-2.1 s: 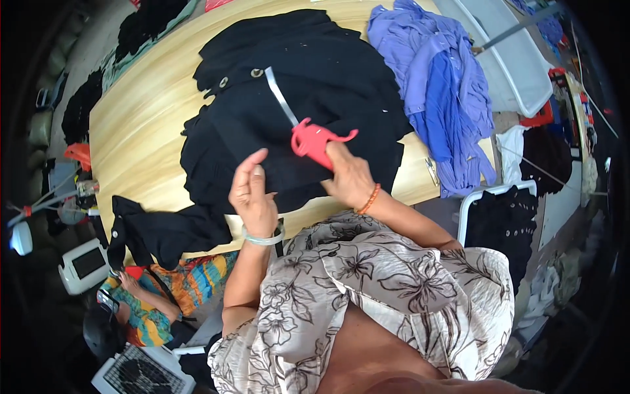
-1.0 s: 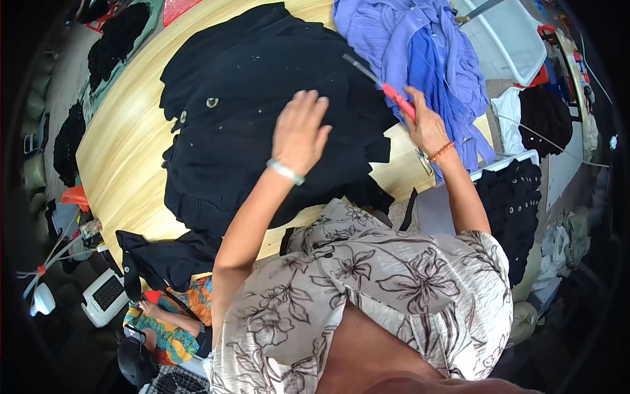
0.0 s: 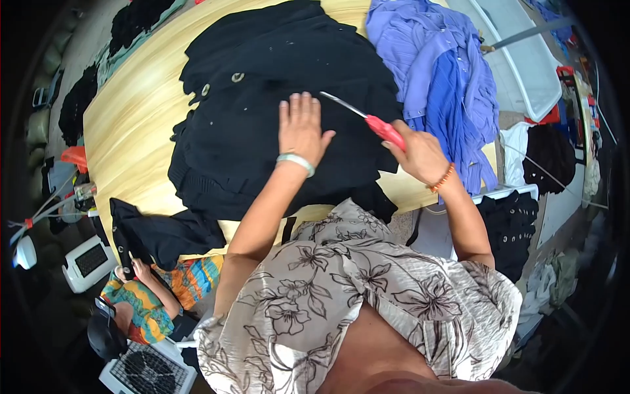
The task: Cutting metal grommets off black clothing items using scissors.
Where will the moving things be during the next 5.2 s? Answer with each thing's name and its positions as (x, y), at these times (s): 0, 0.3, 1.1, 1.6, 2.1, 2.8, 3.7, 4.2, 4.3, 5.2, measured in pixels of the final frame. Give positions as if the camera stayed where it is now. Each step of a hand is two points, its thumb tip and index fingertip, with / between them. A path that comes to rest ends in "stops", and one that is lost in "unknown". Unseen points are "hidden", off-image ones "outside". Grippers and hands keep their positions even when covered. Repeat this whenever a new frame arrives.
red air blow gun with metal nozzle: (382, 129) (346, 146) (335, 141) (248, 168) (369, 138) (386, 64) (502, 141) (574, 233) (573, 236) (366, 110)
black buttoned cardigan: (276, 138) (276, 138) (276, 138) (276, 138) (276, 138) (285, 146) (301, 137) (402, 189) (395, 224) (320, 203)
left hand: (331, 130)/(314, 98) (267, 124)/(239, 105) (255, 127)/(253, 113) (202, 129)/(206, 115) (217, 140)/(217, 124) (193, 99)/(190, 92) (227, 90)/(224, 76) (304, 241)/(300, 237) (305, 297)/(301, 292) (265, 243)/(262, 230)
right hand: (388, 143)/(393, 129) (354, 160)/(358, 144) (341, 156)/(350, 144) (265, 181)/(274, 164) (371, 153)/(385, 146) (364, 87)/(389, 79) (464, 163)/(465, 168) (555, 234)/(549, 227) (555, 237)/(549, 230) (368, 120)/(379, 123)

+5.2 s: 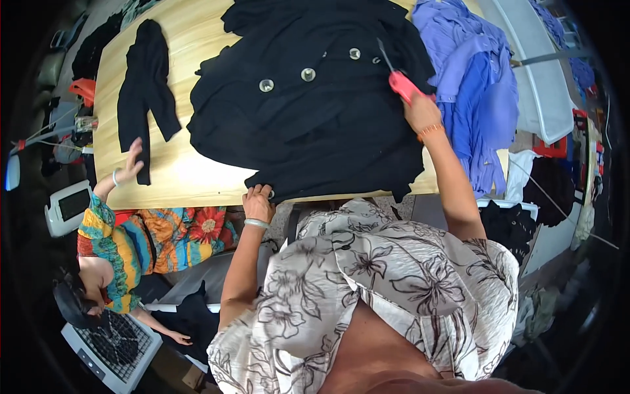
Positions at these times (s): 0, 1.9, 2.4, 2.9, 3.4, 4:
red air blow gun with metal nozzle: (403, 87) (353, 123) (351, 132) (376, 136) (401, 140) (422, 149)
black buttoned cardigan: (335, 172) (310, 168) stops
black buttoned cardigan: (305, 98) (302, 92) (308, 91) (332, 94) (338, 107) (331, 105)
left hand: (270, 204)/(271, 188) (256, 108)/(252, 100) (278, 94)/(273, 79) (315, 96)/(316, 78) (348, 97)/(352, 83) (377, 102)/(382, 92)
right hand: (404, 96)/(412, 102) (362, 129)/(363, 113) (356, 141)/(357, 127) (381, 147)/(382, 133) (404, 150)/(408, 142) (425, 159)/(430, 154)

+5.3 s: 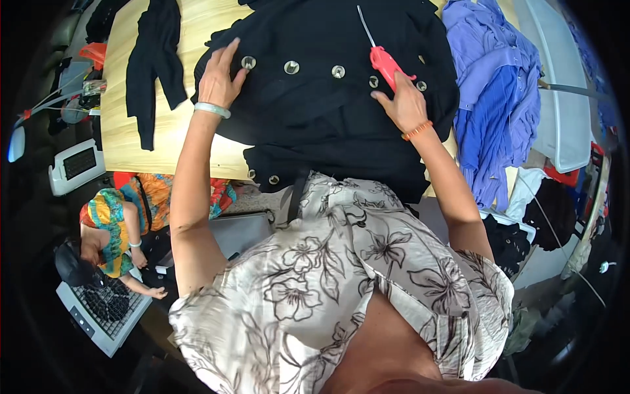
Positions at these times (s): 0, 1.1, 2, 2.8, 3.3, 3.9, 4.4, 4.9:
red air blow gun with metal nozzle: (386, 66) outside (333, 68) (461, 66) (466, 41) (441, 108) (384, 101) (326, 91)
black buttoned cardigan: (320, 79) (300, 69) (289, 87) (318, 87) (326, 87) (322, 82) stops
left hand: (242, 66)/(237, 39) (216, 46)/(211, 41) (250, 111)/(254, 93) (170, 173)/(173, 162) (208, 69)/(203, 69) (390, 89)/(393, 65) (373, 92)/(379, 63) (268, 77)/(248, 48)
right hand: (380, 92)/(397, 81) outside (333, 90)/(333, 80) (456, 101)/(458, 76) (465, 53)/(476, 58) (440, 120)/(450, 110) (388, 117)/(396, 98) (334, 107)/(340, 86)

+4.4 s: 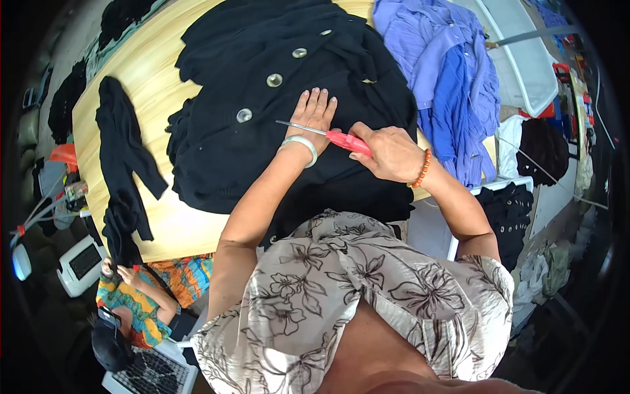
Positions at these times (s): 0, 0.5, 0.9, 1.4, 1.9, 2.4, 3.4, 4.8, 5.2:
red air blow gun with metal nozzle: (346, 141) (291, 153) (262, 170) (299, 162) (338, 153) (316, 169) (321, 195) (406, 196) (337, 153)
black buttoned cardigan: (281, 138) (281, 138) (276, 131) (281, 136) (285, 135) (277, 131) (265, 147) (324, 217) (320, 211)
left hand: (335, 128)/(330, 97) (235, 149)/(207, 127) (190, 157)/(179, 150) (229, 138)/(223, 122) (263, 111)/(264, 90) (197, 178)/(182, 165) (190, 105)/(189, 94) (238, 222)/(229, 216) (268, 180)/(269, 164)
right hand: (355, 155)/(357, 134) (303, 166)/(302, 144) (276, 177)/(271, 160) (308, 170)/(304, 153) (343, 167)/(348, 150) (325, 175)/(317, 160) (328, 201)/(323, 186) (413, 200)/(415, 189) (337, 170)/(348, 156)

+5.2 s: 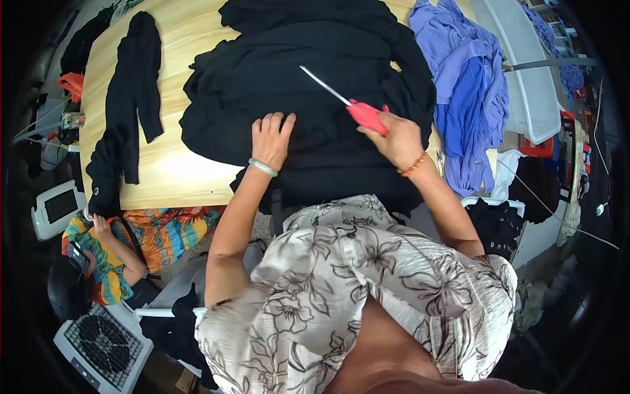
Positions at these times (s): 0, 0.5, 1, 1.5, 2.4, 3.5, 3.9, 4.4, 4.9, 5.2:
red air blow gun with metal nozzle: (365, 115) (388, 70) (421, 78) (438, 86) (349, 96) (308, 77) (362, 50) (380, 40) (315, 18) (396, 10)
left hand: (286, 133)/(293, 115) (236, 167)/(242, 155) (194, 120)/(198, 117) (329, 99)/(335, 75) (354, 96)/(356, 72) (221, 67)/(215, 70) (231, 58)/(222, 57) (277, 132)/(282, 126) (286, 180)/(299, 171) (250, 145)/(249, 132)
right hand: (362, 131)/(375, 121) (389, 91)/(390, 77) (422, 113)/(425, 93) (438, 95)/(450, 94) (357, 108)/(361, 90) (311, 88)/(327, 81) (356, 57)/(370, 69) (368, 49)/(380, 62) (317, 41)/(328, 35) (383, 25)/(394, 33)

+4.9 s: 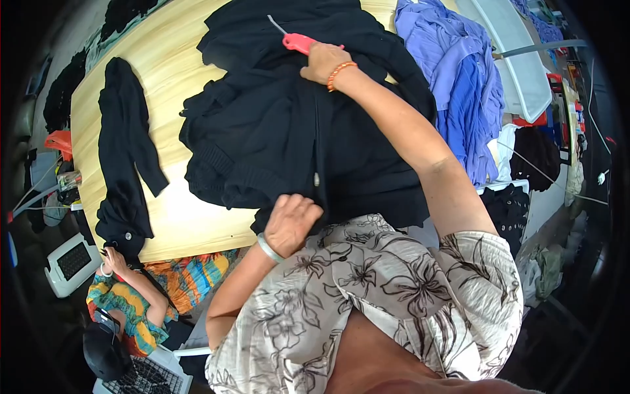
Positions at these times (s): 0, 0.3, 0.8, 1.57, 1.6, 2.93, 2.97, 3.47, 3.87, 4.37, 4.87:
red air blow gun with metal nozzle: (300, 43) (385, 23) (430, 150) (352, 181) (358, 179) (401, 180) (402, 182) (429, 182) (439, 179) (439, 170) (441, 165)
black buttoned cardigan: (300, 138) (309, 127) (316, 130) (302, 137) (302, 137) (326, 130) (330, 129) (329, 123) (323, 116) (320, 115) (309, 131)
left hand: (305, 222)/(317, 213) (263, 194)/(260, 184) (246, 182)/(245, 159) (268, 167)/(260, 156) (276, 162)/(266, 147) (345, 141)/(347, 135) (346, 142)/(348, 136) (373, 128)/(372, 118) (377, 112)/(379, 104) (382, 103)/(384, 99) (381, 146)/(381, 133)
right hand: (307, 69)/(316, 59) (375, 43)/(386, 49) (435, 158)/(441, 151) (358, 189)/(357, 175) (363, 185)/(363, 172) (410, 190)/(416, 182) (409, 192)/(415, 183) (430, 190)/(435, 184) (439, 190)/(444, 185) (438, 179)/(442, 174) (438, 171)/(438, 162)

